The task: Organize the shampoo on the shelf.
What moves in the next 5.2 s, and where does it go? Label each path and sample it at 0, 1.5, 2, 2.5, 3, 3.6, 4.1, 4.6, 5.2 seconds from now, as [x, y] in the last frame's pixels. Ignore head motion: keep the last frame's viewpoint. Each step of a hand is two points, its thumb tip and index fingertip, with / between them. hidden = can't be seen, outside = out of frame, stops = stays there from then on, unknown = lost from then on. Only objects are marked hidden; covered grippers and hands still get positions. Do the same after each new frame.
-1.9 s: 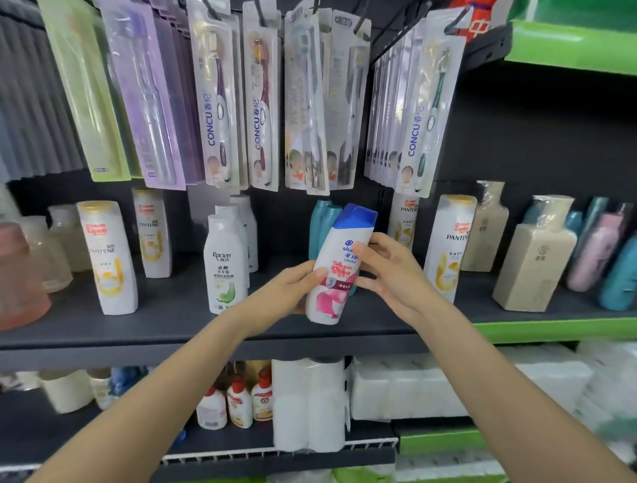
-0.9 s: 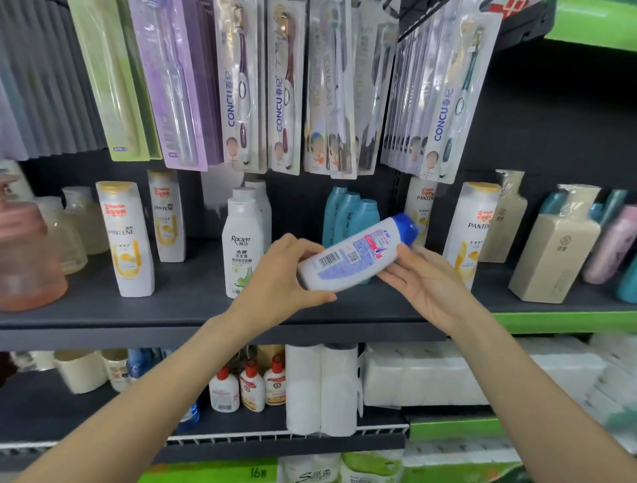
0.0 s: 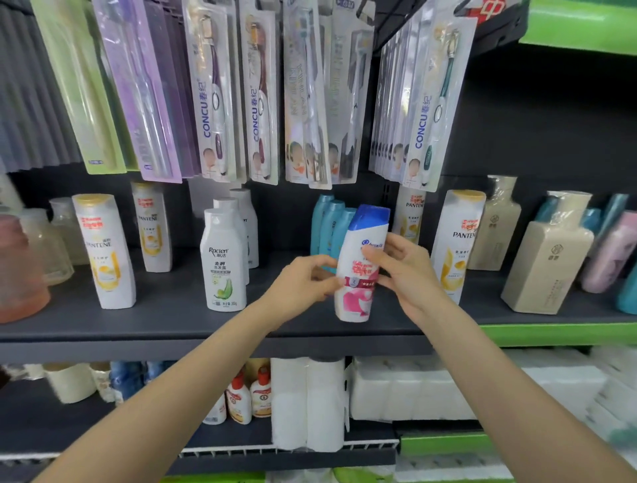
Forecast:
teal shampoo bottle: [343, 234] [352, 217] [385, 249] [416, 234] [387, 206] [359, 194] [340, 203] [343, 213] [307, 247]
left hand: [346, 279]/[349, 270] [355, 241]/[353, 219] [353, 241]/[354, 219] [384, 222]/[377, 193] [370, 236]/[362, 209] [333, 223]/[328, 206] [320, 243]/[306, 193] [333, 243]/[338, 203] [311, 252]/[307, 236]
right hand: [362, 249]/[364, 234] [355, 236]/[350, 223] [379, 231]/[381, 222] [417, 197]/[414, 194] [411, 182]/[398, 181] [385, 172]/[378, 170] [376, 189]/[364, 176] [353, 168]/[357, 173] [344, 230]/[343, 214]

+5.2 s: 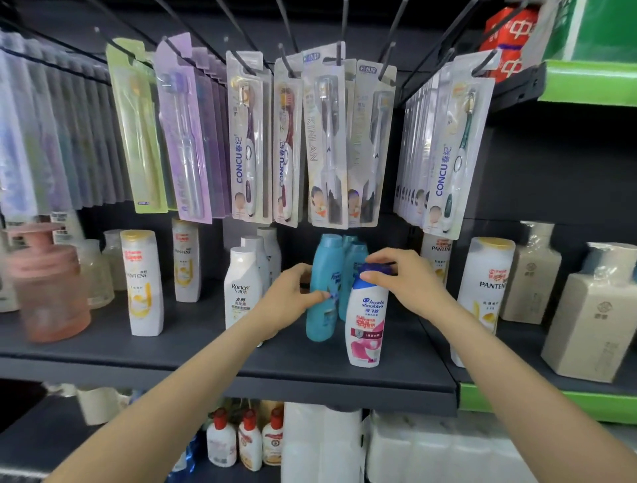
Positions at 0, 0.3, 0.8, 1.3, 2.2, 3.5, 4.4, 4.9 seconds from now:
white Head & Shoulders bottle with blue cap: [367, 317] [367, 315] [367, 314] [367, 315] [368, 314] [369, 335] stops
teal shampoo bottle: [324, 288] [333, 300] [348, 292] [351, 291] [356, 284] [358, 274] [344, 282] [344, 282]
teal shampoo bottle: [352, 271] [352, 271] [352, 271] [352, 271] [352, 271] [407, 282] outside hidden
left hand: [329, 293]/[325, 276] [332, 305]/[332, 290] [342, 301]/[345, 288] [347, 283]/[348, 265] [344, 273]/[346, 258] [371, 247]/[366, 243] [336, 342]/[334, 310] [286, 411]/[280, 344]
right hand: [362, 273]/[363, 256] [368, 279]/[367, 259] [368, 279]/[367, 263] [370, 281]/[374, 263] [374, 270]/[377, 255] [392, 254]/[393, 248] [400, 264]/[394, 272] [366, 313]/[379, 327]

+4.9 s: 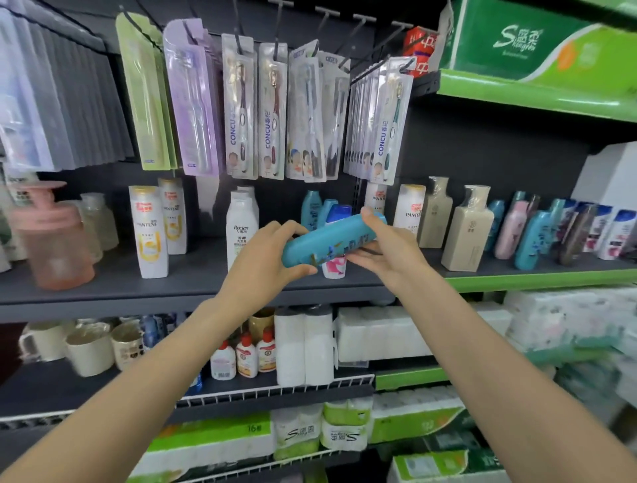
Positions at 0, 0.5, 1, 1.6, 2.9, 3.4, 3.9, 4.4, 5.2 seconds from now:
white Head & Shoulders bottle with blue cap: [335, 261] [335, 261] [335, 261] [335, 261] [337, 240] [336, 238] [335, 234] [334, 232] [335, 238]
teal shampoo bottle: [332, 240] [330, 246] [333, 234] [322, 232] [311, 218] [315, 219] stops
left hand: [318, 267]/[309, 234] [308, 281]/[295, 241] [304, 260]/[303, 248] [327, 239]/[321, 221] [311, 224]/[305, 216] [313, 227]/[311, 219] [314, 217]/[314, 210] [307, 199]/[310, 191] [305, 196]/[300, 185]
right hand: [356, 212]/[358, 227] [374, 229]/[363, 216] [376, 223]/[365, 211] [328, 208]/[335, 202] [340, 200]/[331, 196] [340, 200]/[330, 195] [340, 199]/[331, 195] [337, 200]/[330, 196] [337, 194]/[331, 192]

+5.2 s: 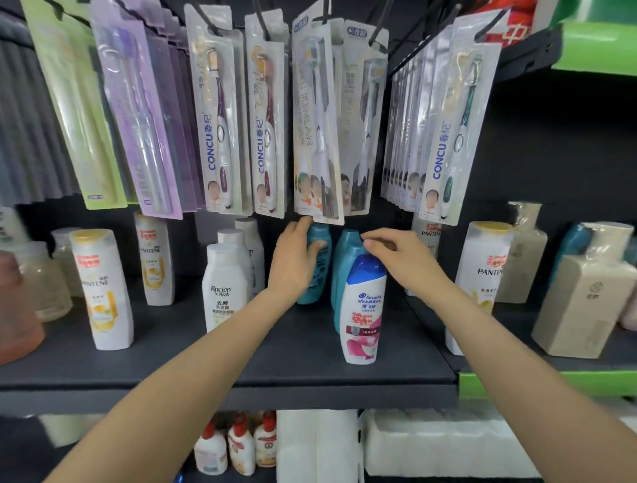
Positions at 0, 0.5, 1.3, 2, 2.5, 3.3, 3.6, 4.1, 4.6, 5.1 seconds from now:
teal shampoo bottle: [316, 263] [278, 321] outside outside outside [247, 426] [285, 314] [309, 274] [315, 269] [324, 263]
left hand: [319, 239]/[314, 221] [286, 280]/[289, 242] outside outside outside [264, 427]/[263, 362] [293, 302]/[283, 278] [312, 268]/[300, 257] [313, 260]/[304, 247] [321, 256]/[317, 246]
right hand: [365, 240]/[357, 235] [313, 300]/[312, 272] outside/[379, 459] outside outside [264, 355]/[274, 333] [382, 272]/[379, 261] [365, 242]/[356, 244] [365, 248]/[355, 243] [366, 248]/[355, 243]

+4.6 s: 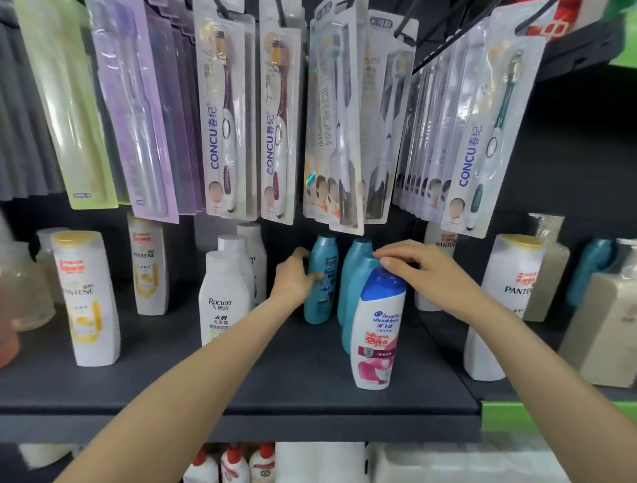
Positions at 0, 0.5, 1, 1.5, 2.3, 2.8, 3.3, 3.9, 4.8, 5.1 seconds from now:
teal shampoo bottle: [321, 280] [330, 273] [339, 270] [340, 269] [333, 260] stops
white Rocien shampoo bottle: [225, 302] [225, 302] [225, 302] [225, 302] [225, 302] [225, 302] [223, 317] [175, 318] [80, 371] [76, 363]
left hand: [320, 270]/[309, 256] [328, 266]/[324, 255] [339, 263]/[338, 251] [337, 265]/[339, 252] [311, 259]/[313, 255] [187, 285]/[184, 256] [203, 323]/[211, 277] [121, 369]/[137, 313] outside outside
right hand: [381, 260]/[369, 254] [381, 260]/[368, 254] [383, 260]/[369, 252] [384, 259]/[371, 251] [357, 265]/[338, 259] [231, 301]/[241, 270] [210, 303]/[224, 289] [150, 303]/[166, 310] [90, 384]/[110, 347] [96, 369]/[120, 330]

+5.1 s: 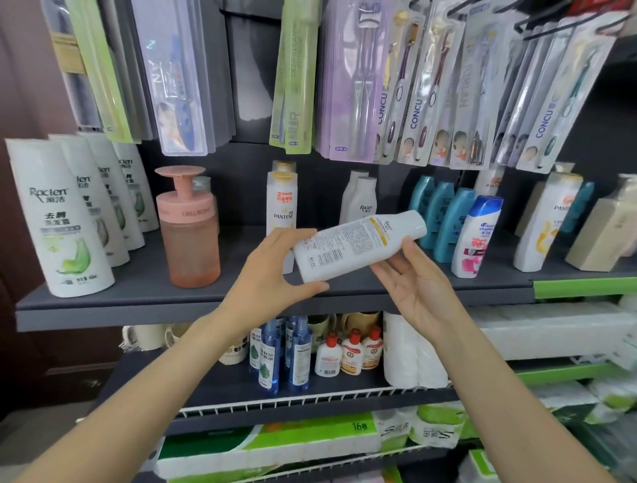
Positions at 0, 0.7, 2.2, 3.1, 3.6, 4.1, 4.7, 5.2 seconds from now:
white Rocien shampoo bottle: [358, 245] [388, 235] [388, 233] [396, 233] [395, 246] stops
white Rocien shampoo bottle: [362, 201] [362, 201] [358, 219] [350, 214] [355, 232] [374, 228] [358, 225] [375, 213]
left hand: [326, 283]/[317, 229] [363, 250]/[370, 239] [368, 208]/[355, 191] [362, 200]/[356, 182] [372, 216]/[369, 196] [355, 261]/[357, 242] [341, 264]/[325, 214] [357, 245]/[358, 229]
right hand: [402, 238]/[382, 225] [399, 222]/[402, 208] [392, 200]/[385, 190] [384, 186]/[381, 168] [369, 187]/[371, 192] [407, 193]/[394, 195] [401, 206]/[390, 201] [406, 190]/[390, 181]

